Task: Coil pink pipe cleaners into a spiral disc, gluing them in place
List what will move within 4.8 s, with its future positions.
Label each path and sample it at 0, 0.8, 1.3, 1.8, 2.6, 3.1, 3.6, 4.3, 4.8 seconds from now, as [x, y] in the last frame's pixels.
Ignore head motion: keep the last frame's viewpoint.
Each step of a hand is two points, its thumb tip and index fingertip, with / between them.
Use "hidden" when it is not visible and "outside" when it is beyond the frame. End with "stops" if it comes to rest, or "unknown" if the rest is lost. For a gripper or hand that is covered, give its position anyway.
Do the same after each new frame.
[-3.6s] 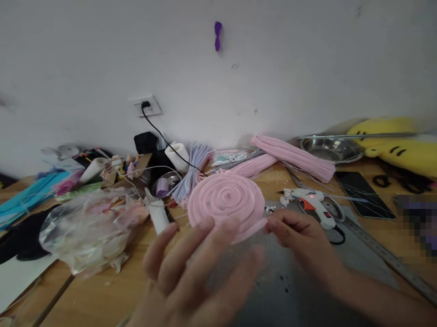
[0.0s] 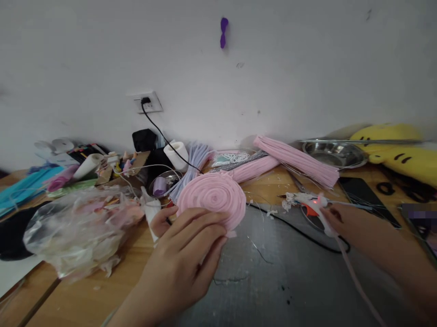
single pink pipe cleaner: [345, 259] [311, 278] [297, 281] stops
white and orange hot glue gun: [314, 205] [314, 205] [314, 205] hidden hidden [318, 212] [317, 213] [318, 212] [304, 179]
right hand: [317, 211]/[334, 229] [298, 244]/[304, 256] [334, 236]/[330, 243] unknown

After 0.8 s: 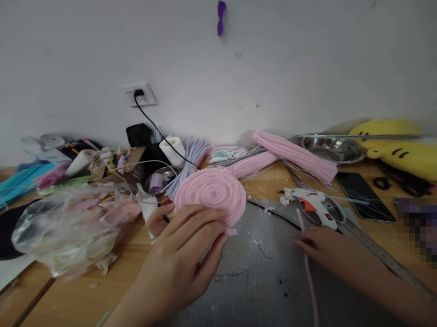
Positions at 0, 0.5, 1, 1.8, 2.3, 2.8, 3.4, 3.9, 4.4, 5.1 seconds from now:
single pink pipe cleaner: [309, 272] [296, 276] [296, 276] [296, 276] [296, 276] [296, 276] [296, 276] [296, 276] [297, 272] [358, 297]
white and orange hot glue gun: [312, 202] [312, 202] hidden hidden [319, 208] [318, 208] [319, 207] [304, 174] [294, 186] [294, 186]
left hand: [219, 231]/[228, 232] [219, 231]/[228, 233] [213, 229]/[219, 236] stops
right hand: [296, 239]/[301, 251] [332, 231]/[328, 238] unknown

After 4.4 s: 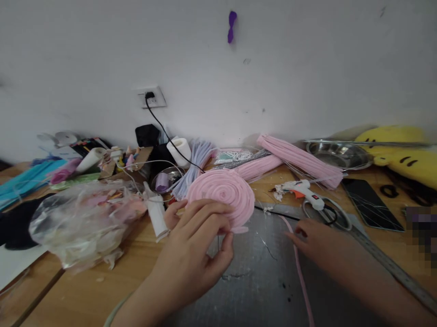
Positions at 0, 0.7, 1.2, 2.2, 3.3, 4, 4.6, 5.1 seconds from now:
single pink pipe cleaner: [300, 274] [362, 300] hidden [289, 186] [293, 183] [291, 184] [286, 191] [287, 192]
right hand: [293, 225]/[298, 237] [305, 233]/[308, 242] unknown

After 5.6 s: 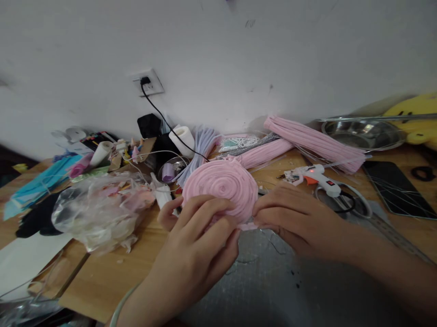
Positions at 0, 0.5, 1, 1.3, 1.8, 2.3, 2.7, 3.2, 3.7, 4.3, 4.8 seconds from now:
right hand: [268, 221]/[255, 226] [262, 221]/[257, 223] [266, 223]/[255, 225] [267, 222]/[256, 226] [265, 220]/[256, 225] [266, 221]/[254, 224] [265, 220]/[254, 225] [266, 221]/[255, 225] [267, 213]/[254, 221] [264, 211]/[256, 212] [261, 214]/[254, 212]

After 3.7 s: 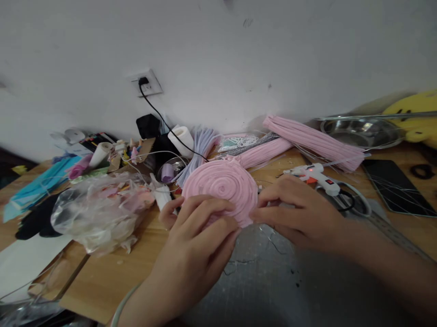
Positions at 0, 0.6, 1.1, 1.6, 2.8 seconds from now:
single pink pipe cleaner: [305, 178] [305, 178] [307, 181] [305, 182] [326, 216]
left hand: [232, 224]/[237, 233] [233, 222]/[236, 230] [231, 226]/[232, 231] [231, 227]/[243, 218] [209, 232]/[222, 227]
right hand: [266, 212]/[254, 221] [263, 211]/[256, 212] [260, 214]/[254, 212] [267, 212]/[250, 213] [303, 213]/[307, 220]

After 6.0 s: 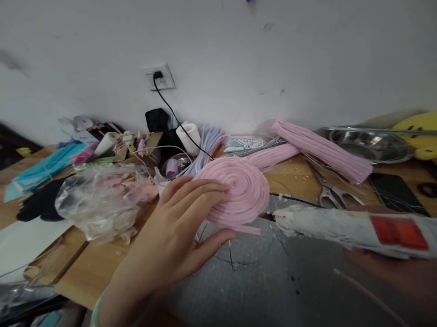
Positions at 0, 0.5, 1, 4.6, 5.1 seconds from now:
pink pipe cleaner spiral disc: [233, 190] [234, 191] [231, 191] [244, 218] [243, 212]
single pink pipe cleaner: [369, 295] [369, 295] [369, 295] hidden [357, 227]
white and orange hot glue gun: hidden hidden [380, 164] [314, 192] [314, 192]
left hand: [232, 228]/[229, 200] [232, 229]/[229, 201] [232, 228]/[230, 213] [241, 261]/[222, 242] [243, 262]/[227, 235]

